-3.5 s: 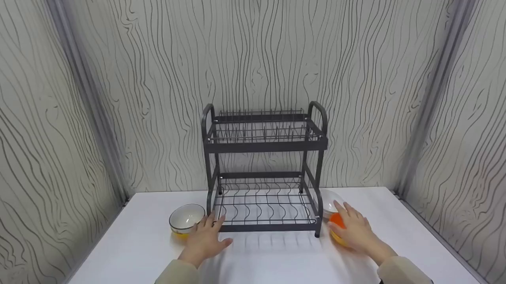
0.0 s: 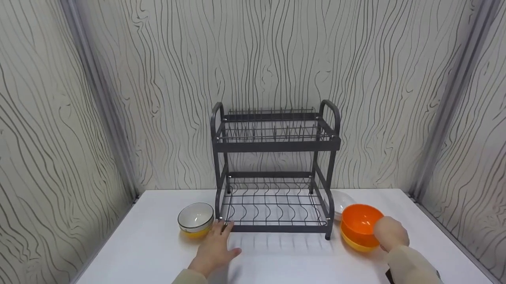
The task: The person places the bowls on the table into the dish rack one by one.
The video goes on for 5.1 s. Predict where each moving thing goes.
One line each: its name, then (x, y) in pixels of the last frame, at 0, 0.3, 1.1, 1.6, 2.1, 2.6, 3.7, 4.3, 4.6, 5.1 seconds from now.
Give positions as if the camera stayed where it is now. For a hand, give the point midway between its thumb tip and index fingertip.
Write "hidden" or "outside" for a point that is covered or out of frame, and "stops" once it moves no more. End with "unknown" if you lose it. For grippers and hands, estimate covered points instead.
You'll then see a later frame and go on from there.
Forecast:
orange plastic bowl: (361, 222) (360, 216) (352, 205) (339, 201) (313, 200) (289, 205) (282, 206) (284, 206) (282, 207) (278, 207)
left hand: (244, 242) (243, 242) (243, 242) (251, 233) (270, 221) (275, 216) (274, 216) (275, 217) (273, 217) (269, 218)
right hand: (389, 236) (388, 232) (381, 228) (367, 221) (339, 215) (316, 221) (301, 207) (302, 204) (299, 205) (296, 207)

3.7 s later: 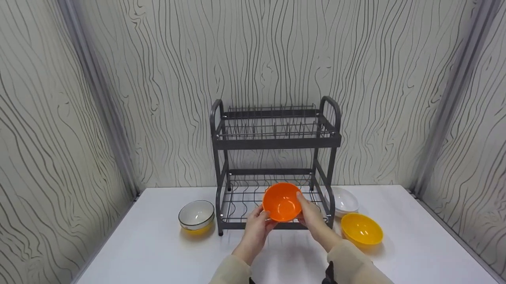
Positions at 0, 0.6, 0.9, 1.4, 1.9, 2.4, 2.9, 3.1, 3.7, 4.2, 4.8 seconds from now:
orange plastic bowl: (282, 203) (284, 204) (282, 204) (278, 204) (275, 203) (271, 203) (269, 204) (266, 203) (253, 203) (249, 201) (246, 197)
left hand: (274, 213) (276, 214) (274, 215) (270, 215) (258, 216) (245, 231) (243, 233) stops
right hand: (302, 204) (302, 201) (300, 202) (296, 204) (294, 201) (286, 203) (282, 205) (279, 203) (263, 203) (257, 203) (250, 203)

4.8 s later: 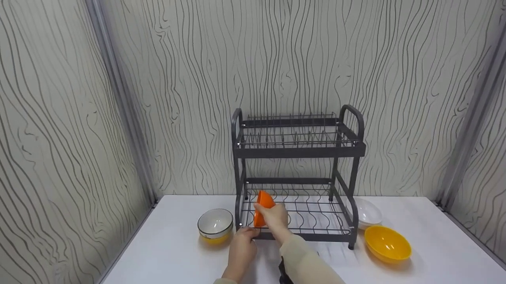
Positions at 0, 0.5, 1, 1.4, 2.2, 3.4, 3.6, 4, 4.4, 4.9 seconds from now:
right hand: (269, 212) (267, 214) (265, 215) (265, 216) (265, 215) (283, 211) (294, 209) (320, 211) (347, 217) (390, 223)

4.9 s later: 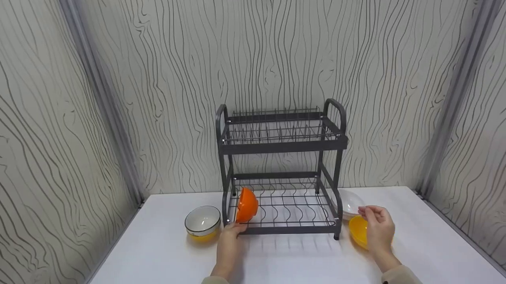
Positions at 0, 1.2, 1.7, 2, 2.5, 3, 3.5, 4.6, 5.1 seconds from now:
yellow plastic bowl: (360, 232) hidden (375, 234) (381, 231) (380, 221) (347, 219) (320, 232) (307, 228) (307, 227)
left hand: (250, 237) (250, 238) (249, 237) (249, 238) (252, 237) (272, 234) (301, 243) (294, 242) (295, 241)

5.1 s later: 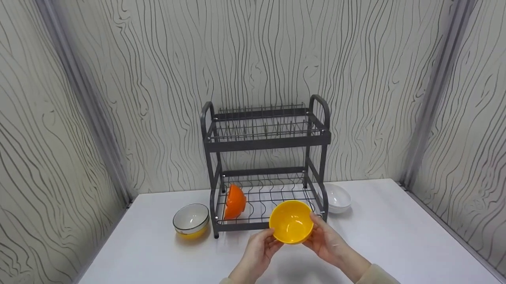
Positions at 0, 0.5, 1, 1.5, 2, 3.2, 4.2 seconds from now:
yellow plastic bowl: (291, 222) (289, 223) (285, 224) (284, 212) (280, 206) (259, 203) (252, 199)
left hand: (281, 235) (279, 236) (275, 234) (254, 223) (244, 227) stops
right hand: (311, 219) (307, 221) (304, 223) (303, 213) (299, 206) (272, 206) (258, 204)

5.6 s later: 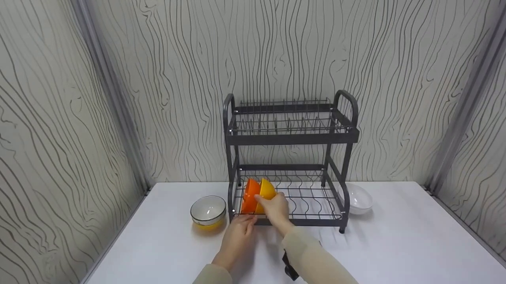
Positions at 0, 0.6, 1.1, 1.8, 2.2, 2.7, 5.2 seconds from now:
right hand: (269, 203) (271, 203) (277, 201) (288, 198) (299, 195) (344, 189) (359, 210)

